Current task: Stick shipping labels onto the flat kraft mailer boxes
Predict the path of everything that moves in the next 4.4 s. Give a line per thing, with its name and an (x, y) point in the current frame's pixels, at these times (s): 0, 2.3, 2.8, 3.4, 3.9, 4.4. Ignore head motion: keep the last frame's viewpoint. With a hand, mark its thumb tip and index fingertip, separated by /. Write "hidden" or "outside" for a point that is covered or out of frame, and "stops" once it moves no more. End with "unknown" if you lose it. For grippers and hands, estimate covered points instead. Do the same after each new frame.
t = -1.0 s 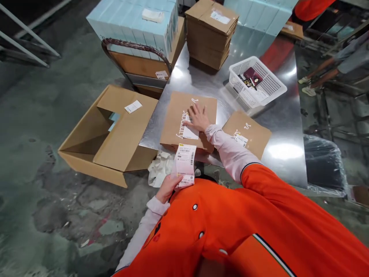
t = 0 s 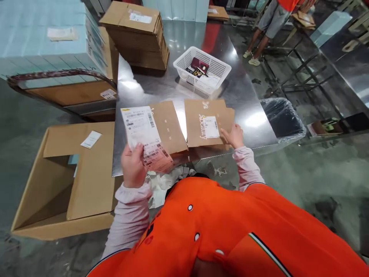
strip of shipping labels: (145, 138) hidden (147, 132) (164, 170) (166, 169) (165, 166)
flat kraft box with script logo: (164, 128) (154, 131) (207, 117) (212, 126) stops

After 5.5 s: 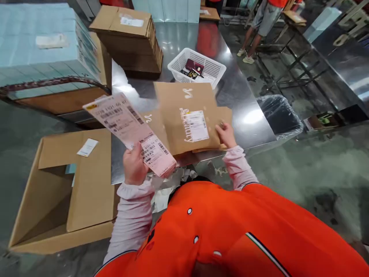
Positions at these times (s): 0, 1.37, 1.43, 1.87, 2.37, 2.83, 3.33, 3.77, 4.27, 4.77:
strip of shipping labels: hidden (167, 178) (167, 180) (141, 150) (147, 136) (162, 164) (165, 163) (167, 182) (155, 168) (137, 147)
flat kraft box with script logo: (189, 116) (209, 126) (209, 126) (209, 126) hidden hidden hidden hidden hidden hidden
flat kraft box with script logo: (152, 125) (152, 125) (152, 125) (152, 137) (204, 119) (211, 125) (211, 125) (211, 125) (211, 125) hidden
flat kraft box with block print: hidden hidden hidden hidden (157, 135) (157, 135) (157, 135) (157, 135) (156, 137) (201, 118)
white shipping label: (197, 125) (209, 132) (209, 132) (209, 132) hidden hidden hidden hidden hidden hidden
white shipping label: hidden (158, 143) (158, 143) (157, 142) (206, 124) (213, 129) (213, 129) (213, 129) (213, 129) hidden
white shipping label: hidden hidden hidden hidden hidden hidden hidden (158, 144) (157, 143) (202, 126)
right hand: (212, 125)/(216, 119) (148, 134)/(150, 120) (147, 142)/(146, 127) (174, 143)/(177, 136) (217, 125)/(224, 118) (162, 168)/(160, 159) (155, 150)/(157, 149) (147, 142)/(146, 127) (176, 142)/(183, 134) (214, 128)/(220, 123)

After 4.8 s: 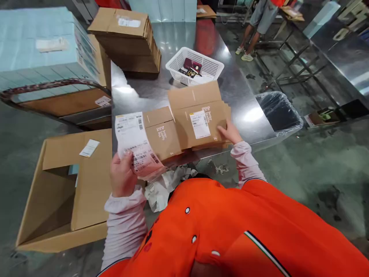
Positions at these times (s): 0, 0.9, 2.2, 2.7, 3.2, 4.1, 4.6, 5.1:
strip of shipping labels: (136, 144) (163, 167) (120, 141) (166, 152) (163, 167) (126, 156) hidden hidden
flat kraft box with block print: (199, 115) (209, 124) (209, 124) hidden hidden hidden hidden hidden
flat kraft box with block print: (159, 135) (159, 135) (158, 128) (213, 123) (213, 123) (213, 123) (213, 123) hidden
flat kraft box with block print: hidden hidden hidden (150, 137) (150, 137) (150, 137) (139, 144) (194, 121)
white shipping label: (200, 124) (205, 130) (205, 130) hidden hidden hidden hidden hidden
left hand: (133, 151)/(134, 147) (158, 161)/(160, 168) (120, 145)/(125, 144) (164, 157)/(164, 154) (157, 160)/(158, 168) (130, 162)/(132, 162) unknown
right hand: (212, 125)/(218, 120) (158, 158)/(161, 157) (181, 129)/(184, 120) (169, 155)/(168, 147) (154, 158)/(158, 158) (165, 135)/(168, 130) (155, 136)/(164, 133) (210, 116)/(215, 110)

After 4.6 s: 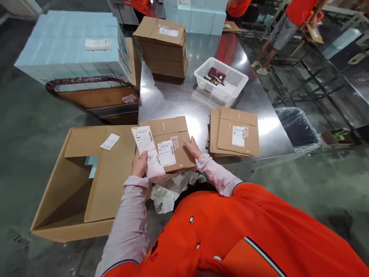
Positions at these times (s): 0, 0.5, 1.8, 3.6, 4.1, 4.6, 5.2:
strip of shipping labels: hidden hidden (171, 181) hidden (173, 164) (176, 183) (173, 192)
flat kraft box with block print: (168, 144) (225, 128) (229, 141) hidden hidden hidden hidden
flat kraft box with block print: hidden (169, 141) (169, 141) (232, 131) stops
right hand: (183, 138)/(189, 136) (244, 125)/(247, 119) (166, 172)/(169, 168) (240, 135)/(240, 131) (198, 164)/(196, 158) (169, 173)/(168, 168) (159, 145)/(161, 132)

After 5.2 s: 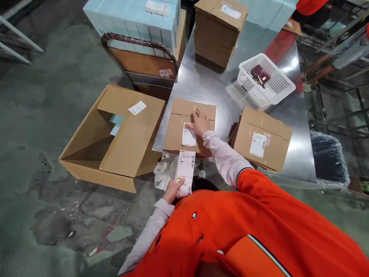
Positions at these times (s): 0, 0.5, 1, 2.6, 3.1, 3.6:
strip of shipping labels: (184, 172) (182, 155) (178, 128) (165, 153) (180, 155) (196, 157)
flat kraft box with block print: (190, 126) (189, 127) (254, 126) (262, 138) stops
flat kraft box with block print: hidden hidden (190, 128) (190, 128) (205, 121) (282, 140)
white shipping label: (189, 135) (187, 135) (251, 135) (257, 143) (257, 143) hidden
right hand: (185, 125)/(190, 113) (207, 142)/(212, 137) (277, 143)/(280, 140) (187, 162)/(184, 155) (231, 138)/(235, 132) (203, 165)/(205, 146)

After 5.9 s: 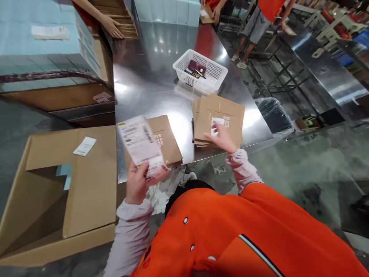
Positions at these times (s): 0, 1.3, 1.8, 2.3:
flat kraft box with block print: (160, 142) (160, 142) (153, 143) (218, 118)
white shipping label: hidden (150, 152) (149, 152) (217, 126)
right hand: (203, 137)/(207, 126) (142, 163)/(137, 150) (167, 151)/(172, 142) (228, 123)/(235, 117)

